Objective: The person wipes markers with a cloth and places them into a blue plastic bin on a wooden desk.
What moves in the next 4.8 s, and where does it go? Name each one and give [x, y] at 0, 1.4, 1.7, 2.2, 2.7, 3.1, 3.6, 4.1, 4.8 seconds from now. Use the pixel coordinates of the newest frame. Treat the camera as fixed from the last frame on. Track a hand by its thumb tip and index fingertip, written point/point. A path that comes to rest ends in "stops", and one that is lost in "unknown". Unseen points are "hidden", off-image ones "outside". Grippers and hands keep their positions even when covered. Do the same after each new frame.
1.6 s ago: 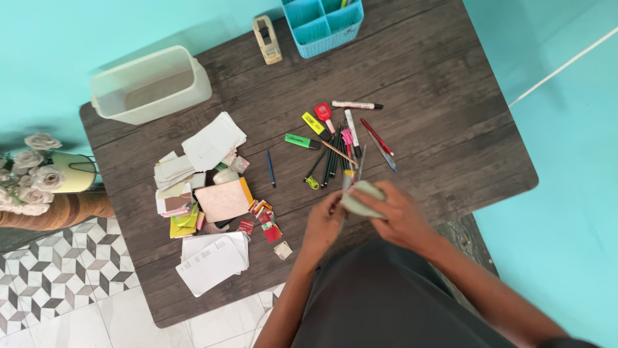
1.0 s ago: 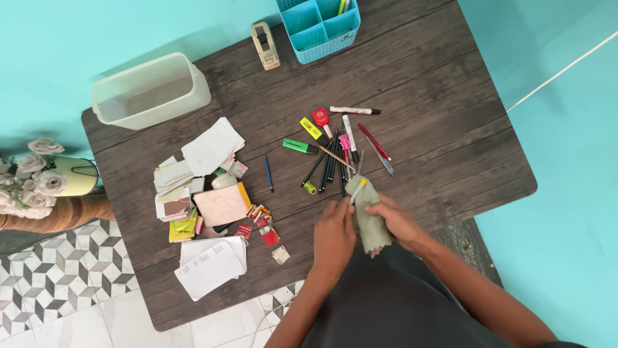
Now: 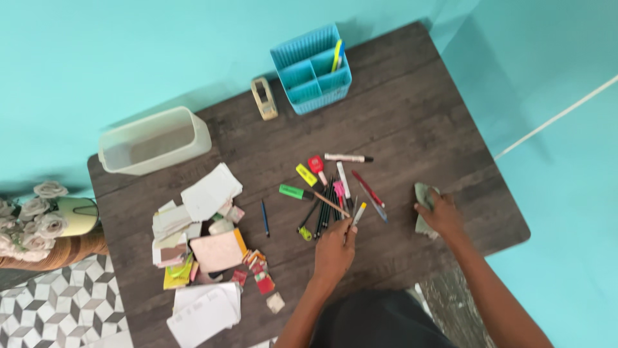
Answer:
green cloth: [425, 208] [427, 210] [427, 210] [427, 210] [427, 210] [427, 210] [427, 210] [426, 194] [339, 244]
white pen with yellow cap: [358, 215] [339, 51] [339, 54] [344, 58] stops
clear pen with blue cap: [376, 204] [376, 204] [376, 204] [376, 204] [376, 204] [378, 206] [337, 251] [326, 235] [347, 220]
left hand: [354, 228]/[352, 221] [345, 77]/[336, 66] [344, 76]/[336, 66] [340, 150]/[331, 136] [343, 245]/[341, 234] [329, 261]/[328, 251] [333, 245]/[332, 239] [318, 247]/[318, 242] [331, 242]/[337, 237]
right hand: [418, 207]/[432, 187] [341, 52]/[341, 46] [341, 54]/[343, 47] [386, 151]/[388, 142] [385, 214]/[391, 206] [384, 224]/[390, 219] [354, 267]/[355, 258] [414, 212]/[425, 191] [343, 263]/[329, 229]

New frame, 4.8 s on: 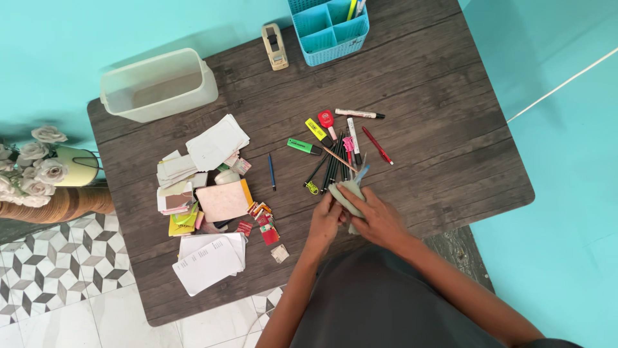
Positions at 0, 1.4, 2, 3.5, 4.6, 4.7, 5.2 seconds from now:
green cloth: [350, 199] [385, 203] [387, 179] [369, 201] [386, 179] [382, 203] [372, 202]
clear pen with blue cap: [357, 179] [363, 177] [347, 183] [346, 210] [350, 195] [351, 196] [350, 202]
left hand: [340, 200]/[345, 196] [344, 200]/[346, 187] [327, 203]/[338, 195] [333, 214]/[330, 202] [341, 210]/[345, 204] [343, 209]/[349, 207] [340, 211]/[352, 218]
right hand: [352, 219]/[341, 184] [380, 180]/[361, 179] [387, 171]/[377, 165] [367, 217]/[362, 196] [382, 188]/[382, 168] [379, 197]/[370, 192] [374, 212]/[367, 192]

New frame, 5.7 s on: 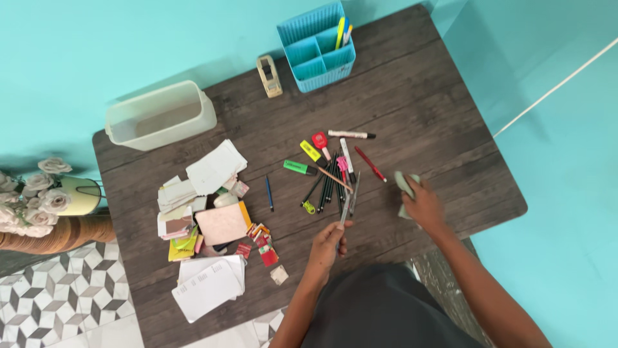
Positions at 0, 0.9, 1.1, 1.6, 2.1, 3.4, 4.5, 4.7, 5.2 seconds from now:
green cloth: [406, 190] [418, 203] [418, 203] [418, 203] [418, 203] [418, 203] [395, 213] [392, 225] [375, 223]
clear pen with blue cap: [345, 212] [350, 90] [344, 37] [336, 32] [337, 33] [343, 33] stops
left hand: [341, 227]/[351, 224] [351, 98]/[356, 98] [349, 69]/[348, 68] [342, 52]/[333, 48] [341, 49]/[336, 46] [332, 85]/[326, 76] [315, 199]/[308, 192] [311, 199]/[308, 194] [313, 209]/[307, 207]
right hand: [403, 194]/[406, 174] [376, 96]/[376, 90] [367, 41]/[366, 36] [340, 31]/[340, 28] [341, 28]/[337, 27] [380, 58]/[378, 48] [395, 208]/[396, 194] [389, 216]/[390, 202] [371, 218]/[372, 199]

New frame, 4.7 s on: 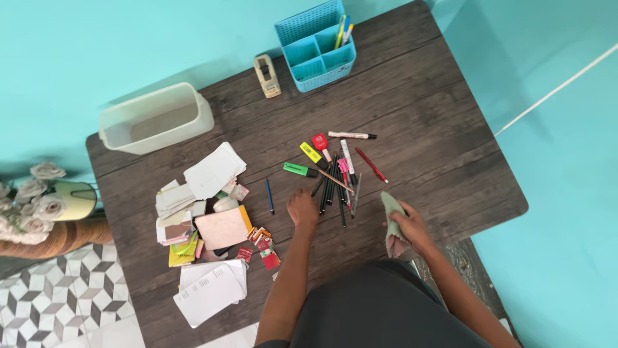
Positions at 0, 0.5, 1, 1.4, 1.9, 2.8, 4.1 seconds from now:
green cloth: [394, 223] [377, 222] [387, 225] [350, 220] [379, 220] [362, 214] [373, 200]
black pencil: [318, 186] [314, 189] [314, 193] [356, 191] [356, 198] [361, 208] [349, 220]
left hand: [313, 198]/[309, 193] [315, 209]/[309, 207] [318, 211]/[315, 209] [344, 225]/[348, 221] [345, 224]/[351, 214] [340, 231]/[352, 228] [336, 230]/[338, 222]
right hand: [392, 214]/[392, 201] [374, 217]/[374, 198] [383, 222]/[383, 206] [360, 234]/[343, 215] [373, 211]/[365, 198] [374, 229]/[354, 209] [369, 217]/[367, 198]

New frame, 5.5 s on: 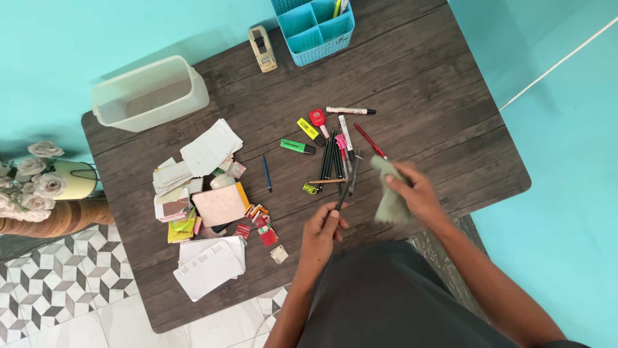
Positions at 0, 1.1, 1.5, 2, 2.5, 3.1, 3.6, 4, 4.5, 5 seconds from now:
green cloth: [390, 192] [365, 192] [400, 164] [413, 173] [417, 157] [417, 157] [417, 157] [417, 157] [412, 154] [406, 181]
black pencil: [347, 186] [351, 208] [358, 190] [350, 154] [336, 71] [282, 3] [281, 15] stops
left hand: [337, 212]/[345, 204] [343, 218]/[347, 213] [344, 213]/[350, 210] [349, 185]/[353, 177] [332, 111]/[329, 99] [299, 51]/[287, 41] [299, 50]/[289, 37] [317, 114]/[311, 107] [331, 185]/[330, 178] [327, 181]/[326, 179]
right hand: [386, 177]/[382, 166] [374, 207]/[358, 189] [393, 166]/[392, 153] [398, 140]/[406, 128] [340, 65]/[340, 67] [283, 12]/[286, 7] [287, 23]/[287, 15] [368, 88]/[366, 80] [399, 169]/[414, 147] [403, 179]/[408, 166]

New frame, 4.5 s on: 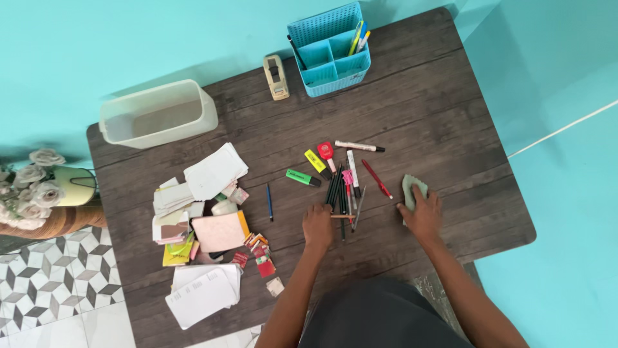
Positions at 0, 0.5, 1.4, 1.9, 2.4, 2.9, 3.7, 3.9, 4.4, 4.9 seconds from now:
green cloth: [412, 193] [405, 221] [372, 235] [396, 223] [384, 218] [366, 255] [372, 217] [379, 240] [357, 265] [357, 282]
tan wooden pencil: [340, 217] [338, 213] [349, 227] [341, 242] [349, 238] [358, 239] [347, 239] [349, 231] [340, 238] [301, 225]
left hand: [329, 218]/[329, 211] [326, 212]/[325, 210] [339, 250]/[338, 241] [336, 252]/[339, 238] [339, 256]/[346, 247] [342, 256]/[337, 252] [334, 256]/[339, 246] [339, 251]/[338, 242] [328, 250]/[324, 239] [287, 224]/[292, 221]
right hand: [399, 207]/[415, 186] [403, 220]/[408, 207] [369, 233]/[361, 216] [394, 230]/[393, 205] [390, 220]/[379, 198] [364, 237]/[354, 230] [372, 229]/[367, 211] [376, 223]/[368, 211] [344, 246]/[339, 239] [341, 271]/[339, 259]

